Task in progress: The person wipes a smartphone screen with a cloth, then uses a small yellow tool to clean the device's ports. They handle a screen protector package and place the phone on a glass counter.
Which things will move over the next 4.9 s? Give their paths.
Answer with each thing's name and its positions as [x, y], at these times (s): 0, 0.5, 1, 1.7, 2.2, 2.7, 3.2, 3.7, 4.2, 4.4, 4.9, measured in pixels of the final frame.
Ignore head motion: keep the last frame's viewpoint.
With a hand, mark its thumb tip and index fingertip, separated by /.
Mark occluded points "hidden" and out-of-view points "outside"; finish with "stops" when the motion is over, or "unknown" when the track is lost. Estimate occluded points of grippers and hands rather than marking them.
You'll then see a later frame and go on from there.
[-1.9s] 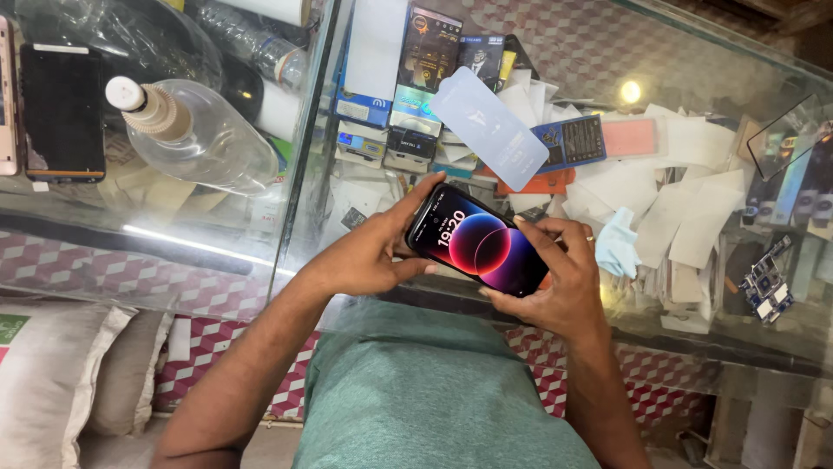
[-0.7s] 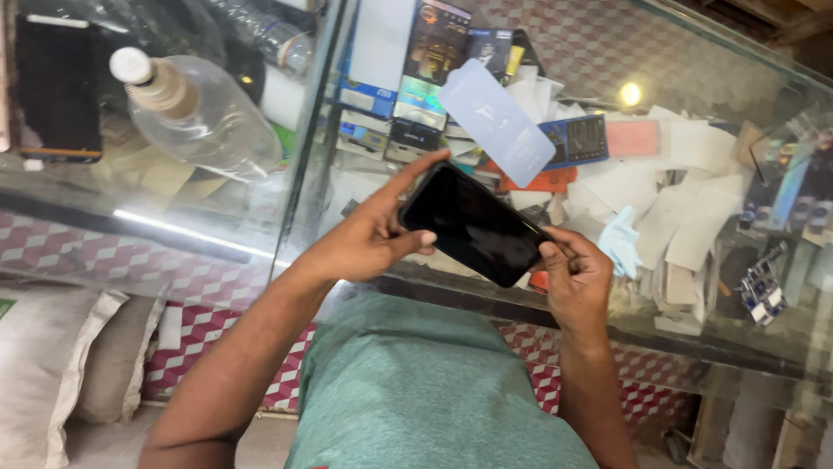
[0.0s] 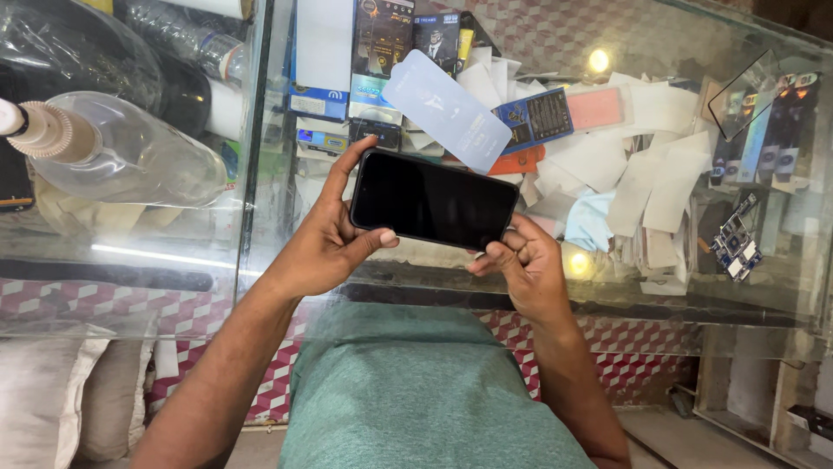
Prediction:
black smartphone: [433, 201] [450, 226] stops
light blue cleaning cloth: [590, 221] [590, 221] [590, 221] [590, 221] [590, 221] [590, 221] [578, 223] [551, 235] [403, 240] [400, 237] [398, 211]
left hand: [393, 238]/[370, 138] [405, 270]/[387, 180] [386, 275]/[380, 195] [391, 263]/[390, 180] [394, 255]/[385, 176] [385, 257]/[384, 175] [391, 265]/[374, 169] [402, 273]/[386, 168] [387, 269]/[388, 174] [385, 267]/[386, 173] [392, 264]/[386, 172]
right hand: [490, 243]/[487, 210] [493, 273]/[517, 197] [492, 266]/[504, 229] [424, 278]/[401, 253] [432, 281]/[401, 251] [423, 277]/[392, 236] [565, 242]/[581, 202] [550, 243]/[556, 233] [408, 260]/[399, 253] [408, 261]/[397, 250] [406, 224]/[393, 210]

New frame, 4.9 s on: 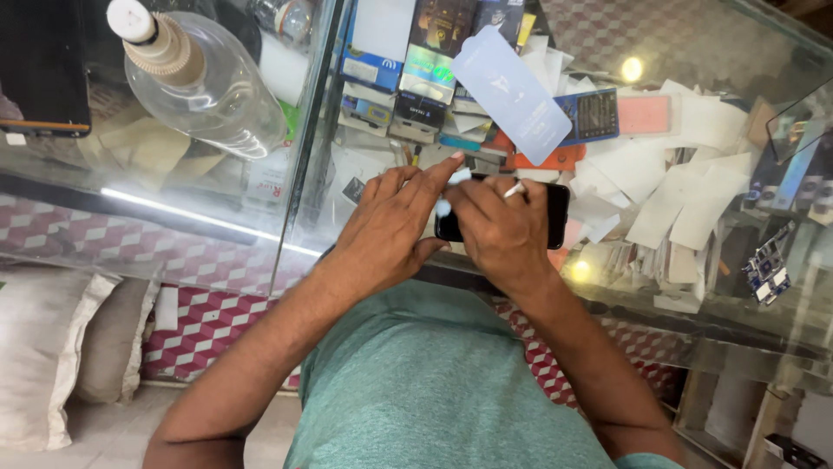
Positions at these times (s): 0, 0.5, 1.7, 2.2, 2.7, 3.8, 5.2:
light blue cleaning cloth: [452, 193] [450, 225] [465, 230] [556, 232] [520, 238] [569, 209] [561, 247]
right hand: [458, 208]/[448, 191] [454, 246]/[445, 235] [469, 247]/[463, 236] [566, 247]/[558, 240] [517, 267]/[515, 247] [515, 252]/[571, 195] [568, 250]/[573, 237]

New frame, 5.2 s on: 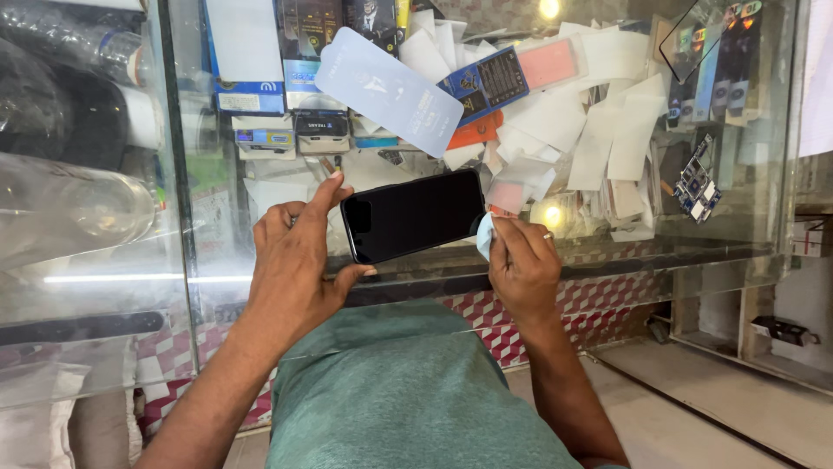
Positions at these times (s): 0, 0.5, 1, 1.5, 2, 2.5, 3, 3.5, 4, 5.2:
black smartphone: [414, 215] [416, 219] [413, 219] [411, 227] [406, 229] [399, 240] [399, 235] [406, 223] [402, 226] [403, 233]
light blue cleaning cloth: [485, 234] [489, 241] [453, 260] [452, 261] [374, 278] [516, 224] [528, 238] stops
left hand: [369, 277]/[334, 173] [370, 280]/[332, 173] [367, 279]/[331, 175] [367, 288]/[321, 178] [362, 289]/[324, 186] [351, 282]/[340, 197] [342, 262]/[322, 150] [347, 227]/[349, 187] [338, 228]/[344, 189] [335, 237]/[343, 191]
right hand: [497, 233]/[496, 220] [501, 237]/[501, 225] [454, 259]/[456, 247] [466, 251]/[464, 241] [398, 277]/[384, 268] [534, 240]/[529, 223] [417, 289]/[431, 188] [411, 275]/[438, 189] [406, 278]/[436, 195] [405, 290]/[431, 196]

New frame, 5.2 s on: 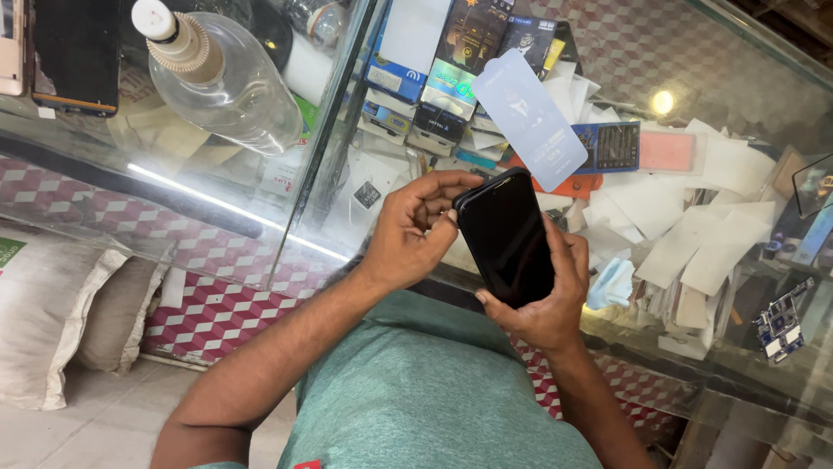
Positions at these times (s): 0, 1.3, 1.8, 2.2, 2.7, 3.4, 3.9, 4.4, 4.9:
black smartphone: [508, 238] [489, 286] stops
left hand: [452, 216]/[479, 179] [495, 240]/[502, 207] [498, 236]/[505, 209] [499, 234]/[506, 213] [499, 233]/[506, 214] [498, 233]/[505, 218] [499, 231]/[504, 220] [498, 230]/[505, 219] [488, 237]/[508, 207]
right hand: [480, 291]/[542, 216] [520, 223]/[515, 214] [519, 225]/[511, 217] [515, 227]/[510, 216] [515, 227]/[508, 218] [515, 227]/[508, 218] [517, 229]/[510, 220] [526, 229]/[517, 216] [516, 228]/[512, 205]

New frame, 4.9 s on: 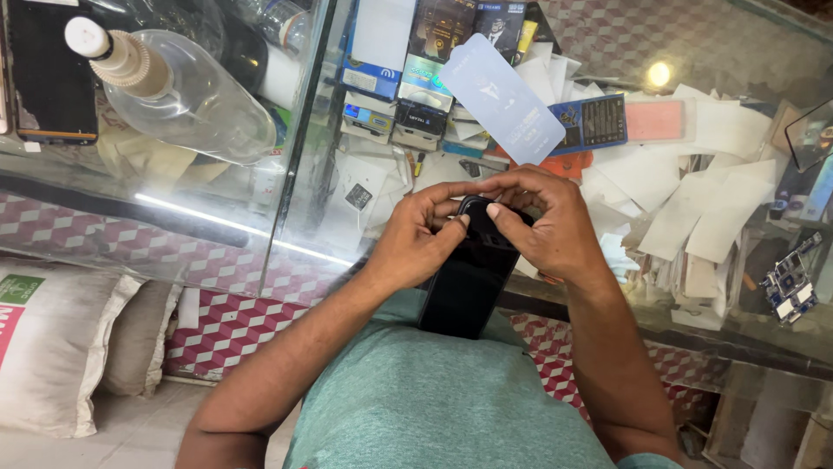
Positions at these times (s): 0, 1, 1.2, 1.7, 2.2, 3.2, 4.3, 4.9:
black smartphone: [470, 268] [473, 271] [474, 267] [456, 223] [462, 224] [458, 223] stops
light blue cleaning cloth: [616, 258] [616, 258] [616, 258] [607, 263] [509, 219] [418, 186] [482, 170] [477, 164]
left hand: [466, 222]/[483, 190] [474, 222]/[484, 212] [468, 219]/[477, 202] [453, 212]/[430, 119] [440, 311]/[423, 191] [433, 302]/[409, 207] [426, 295]/[403, 204] [423, 301]/[398, 205]
right hand: [493, 210]/[486, 187] [479, 209]/[483, 201] [480, 206]/[482, 195] [604, 271]/[626, 258] [514, 233]/[518, 217] [440, 292]/[438, 198] [477, 266]/[493, 172] [465, 260]/[484, 160]

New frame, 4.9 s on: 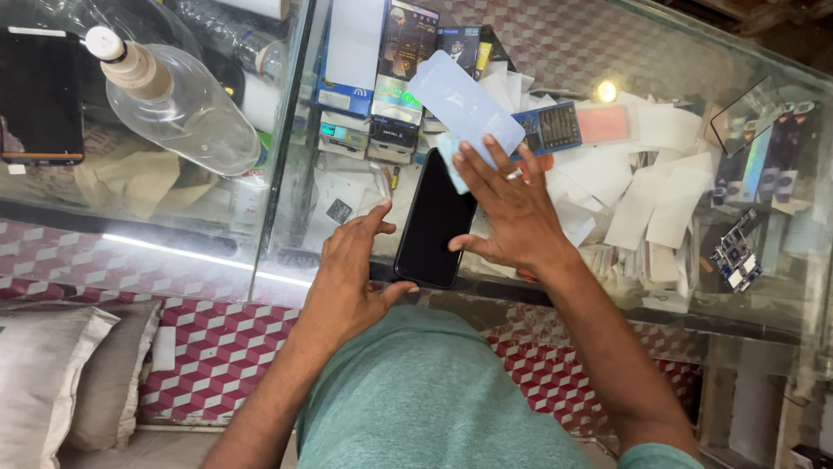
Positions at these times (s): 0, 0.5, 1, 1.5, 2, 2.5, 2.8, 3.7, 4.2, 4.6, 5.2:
black smartphone: [437, 219] [444, 217] [444, 217] [444, 217] [444, 217] [444, 217] [444, 217] [454, 209] [444, 267] [479, 259] [481, 233]
light blue cleaning cloth: [453, 159] [468, 304] [529, 395] [525, 385] hidden hidden hidden [546, 76] [569, 96] [698, 90] outside
left hand: [413, 293]/[385, 199] [406, 284]/[381, 201] [380, 257]/[354, 215] [411, 291]/[417, 286] [425, 286]/[407, 305] [426, 278]/[417, 289] [434, 278]/[420, 265] [461, 260]/[460, 177] [431, 291]/[454, 211] [467, 281]/[480, 191] [477, 268]/[483, 171]
right hand: [449, 252]/[458, 159] [481, 321]/[477, 309] [525, 414]/[519, 398] [515, 400]/[518, 388] [489, 316]/[498, 318] [477, 298]/[480, 298] [472, 290]/[471, 289] [519, 164]/[526, 155] [549, 123]/[551, 108] [646, 133]/[669, 130] [500, 163]/[516, 156]

